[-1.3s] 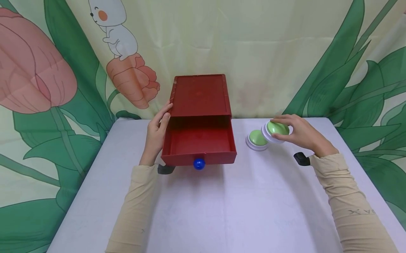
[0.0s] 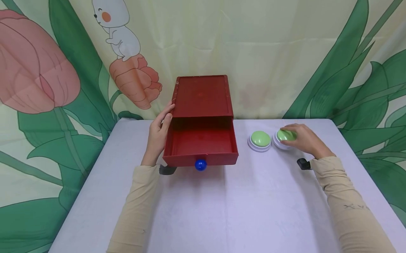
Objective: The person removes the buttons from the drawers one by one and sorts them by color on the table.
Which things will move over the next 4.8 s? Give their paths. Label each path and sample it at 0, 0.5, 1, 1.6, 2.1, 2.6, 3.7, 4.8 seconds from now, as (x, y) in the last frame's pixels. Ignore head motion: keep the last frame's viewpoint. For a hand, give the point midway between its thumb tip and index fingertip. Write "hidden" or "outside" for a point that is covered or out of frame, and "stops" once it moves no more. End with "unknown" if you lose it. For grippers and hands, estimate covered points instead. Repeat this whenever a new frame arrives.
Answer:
right hand: (284, 136) (282, 139) (281, 139) (280, 134) (273, 129) (266, 130) (253, 141) (232, 162)

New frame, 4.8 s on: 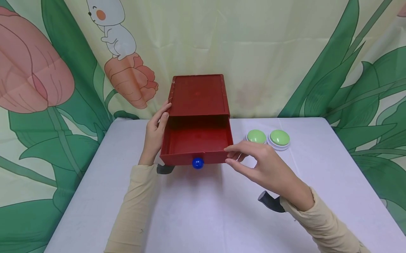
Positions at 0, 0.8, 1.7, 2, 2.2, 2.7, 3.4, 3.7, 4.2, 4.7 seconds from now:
red drawer with blue knob: (197, 144) (197, 144) (197, 144) (198, 144) (198, 144) (198, 144) (197, 140) (197, 138) (197, 135) (197, 133)
right hand: (229, 160) (216, 163) (203, 167) (199, 168) (198, 167) (198, 167) (196, 161) (196, 158) (196, 153) (196, 146)

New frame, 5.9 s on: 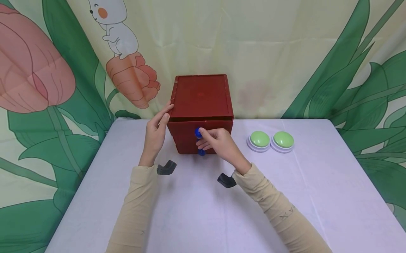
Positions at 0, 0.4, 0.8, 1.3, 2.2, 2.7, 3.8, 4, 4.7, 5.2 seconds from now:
right hand: (199, 136) (199, 134) (199, 132) (199, 131) (208, 136) (206, 142) (201, 147) (201, 148) (202, 154) (202, 159)

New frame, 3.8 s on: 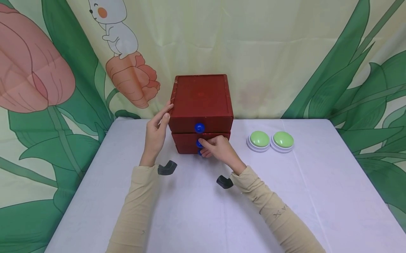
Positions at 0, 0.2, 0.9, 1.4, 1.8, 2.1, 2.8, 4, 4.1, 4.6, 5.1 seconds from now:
red drawer with blue knob: (200, 141) (200, 142) (200, 144) (200, 146) (200, 147) (200, 148) (201, 150) (201, 154) stops
right hand: (201, 147) (201, 148) (202, 154) (202, 159) (202, 161) (201, 163) (201, 167) (202, 174) (202, 174) stops

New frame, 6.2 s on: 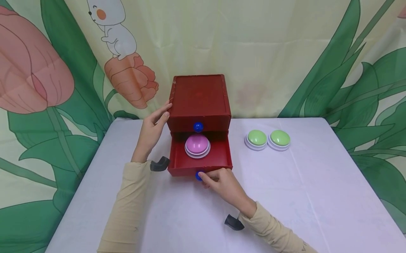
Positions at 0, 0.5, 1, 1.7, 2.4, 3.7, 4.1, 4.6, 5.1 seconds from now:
right hand: (202, 182) (201, 183) (202, 181) (205, 174) (206, 162) (199, 149) (197, 149) stops

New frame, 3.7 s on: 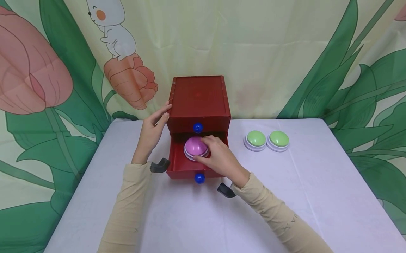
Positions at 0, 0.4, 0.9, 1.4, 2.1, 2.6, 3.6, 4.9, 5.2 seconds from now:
pink button with white base: (197, 148) (196, 148) (196, 148) (196, 148) (196, 148) (196, 147) (208, 146) (241, 145) (246, 145)
right hand: (199, 150) (196, 150) (195, 149) (196, 147) (196, 148) (196, 148) (209, 147) (244, 146) (249, 146)

